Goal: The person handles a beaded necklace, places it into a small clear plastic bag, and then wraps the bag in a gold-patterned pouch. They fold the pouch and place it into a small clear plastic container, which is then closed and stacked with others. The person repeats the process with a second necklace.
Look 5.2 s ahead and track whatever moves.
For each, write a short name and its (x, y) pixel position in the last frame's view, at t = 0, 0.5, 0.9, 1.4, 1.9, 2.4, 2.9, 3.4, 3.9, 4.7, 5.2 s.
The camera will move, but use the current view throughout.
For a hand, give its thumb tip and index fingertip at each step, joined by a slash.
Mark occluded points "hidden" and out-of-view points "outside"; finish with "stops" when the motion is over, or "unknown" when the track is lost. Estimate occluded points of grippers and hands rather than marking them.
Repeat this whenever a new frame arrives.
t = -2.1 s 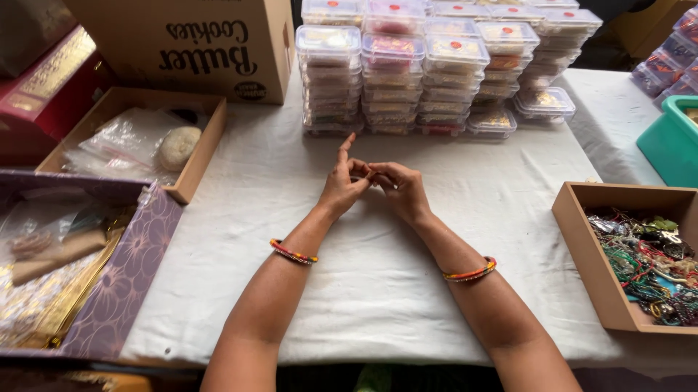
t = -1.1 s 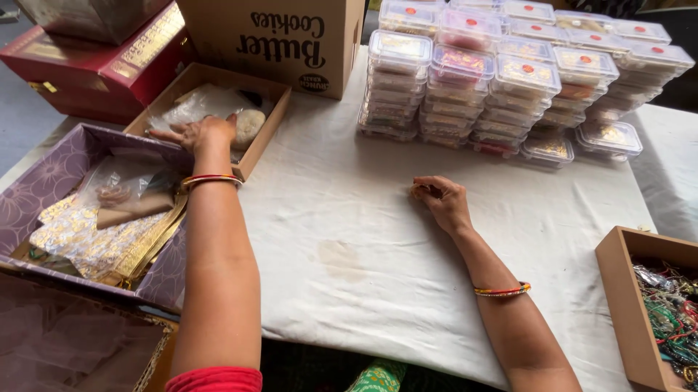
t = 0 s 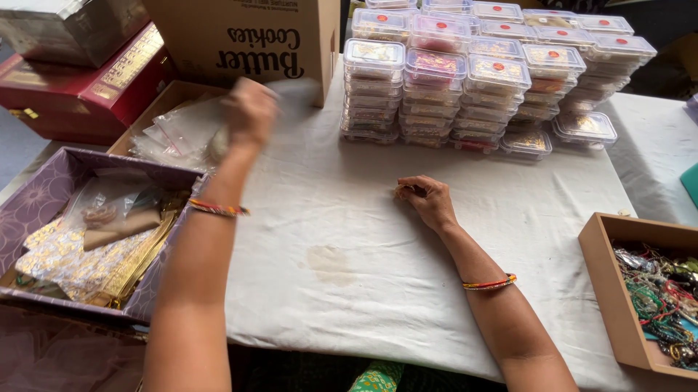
small coiled beaded necklace: (401, 193) (437, 175) (425, 176) (419, 180) (412, 185) (405, 190) (416, 185) (427, 181) (414, 185) (387, 178) (404, 182)
small clear zip bag: (286, 100) (389, 177) (408, 168) (403, 169) (396, 174) (405, 179) (413, 179) (419, 165) (410, 167) (404, 158) (416, 152)
left hand: (265, 88)/(271, 94) (372, 178)/(371, 148) (396, 176)/(390, 177) (392, 176)/(386, 170) (384, 171)/(386, 171) (401, 188)/(414, 172) (402, 183)/(407, 177) (407, 183)/(383, 135) (404, 185)/(415, 180) (391, 174)/(393, 174) (401, 182)/(403, 173)
right hand: (401, 191)/(398, 182) (440, 172)/(441, 162) (430, 175)/(431, 164) (410, 189)/(402, 172) (412, 192)/(406, 190) (406, 191)/(411, 185) (401, 205)/(406, 193) (432, 169)/(434, 164) (432, 163)/(435, 161) (437, 168)/(463, 139) (428, 179)/(421, 169)

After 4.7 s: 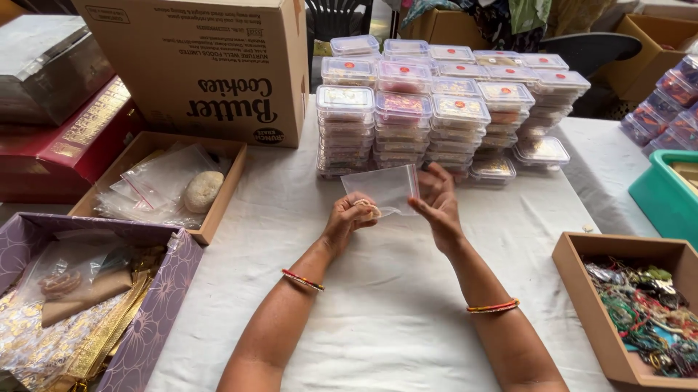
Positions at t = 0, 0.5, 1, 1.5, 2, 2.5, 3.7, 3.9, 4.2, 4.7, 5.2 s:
small coiled beaded necklace: (366, 209) (382, 211) (402, 228) (394, 235) (384, 229) (366, 209) (379, 219) (387, 226) stops
small clear zip bag: (382, 191) (392, 185) (387, 208) (385, 210) (375, 219) (372, 198) (390, 206) (394, 209) (394, 212) (392, 209) (386, 212)
left hand: (370, 205)/(371, 204) (380, 211)/(381, 203) (378, 210)/(378, 207) (376, 208)/(374, 210) (358, 208)/(366, 208) (358, 200)/(360, 184) (384, 223)/(378, 190) (391, 231)/(391, 202) (386, 231)/(393, 205) (390, 224)/(389, 202) (382, 215)/(383, 214)
right hand: (412, 196)/(433, 167) (405, 206)/(397, 197) (406, 207)/(401, 204) (400, 208)/(394, 202) (399, 217)/(388, 211) (368, 231)/(389, 203) (401, 204)/(401, 197) (412, 198)/(410, 191) (405, 200)/(415, 202) (401, 205)/(399, 206) (401, 210)/(396, 209)

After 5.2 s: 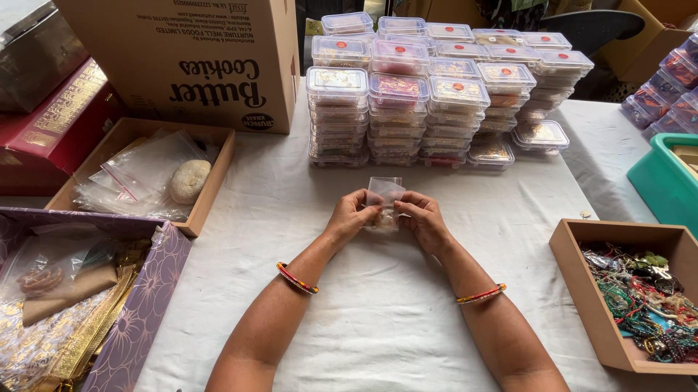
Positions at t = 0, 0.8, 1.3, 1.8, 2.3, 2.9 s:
small coiled beaded necklace: (384, 221) (386, 220) (375, 204) (378, 212) (377, 213) (366, 209)
small clear zip bag: (384, 203) (385, 212) (372, 201) (377, 205) (377, 208) (364, 203)
left hand: (380, 206)/(380, 205) (372, 204)/(380, 204) (355, 196)/(364, 190) (380, 199)/(380, 184) (373, 194)/(377, 188) (318, 162)/(322, 160)
right hand: (399, 201)/(394, 200) (403, 209)/(397, 204) (372, 228)/(382, 191) (387, 206)/(386, 201) (388, 204)/(385, 204) (377, 199)/(380, 192)

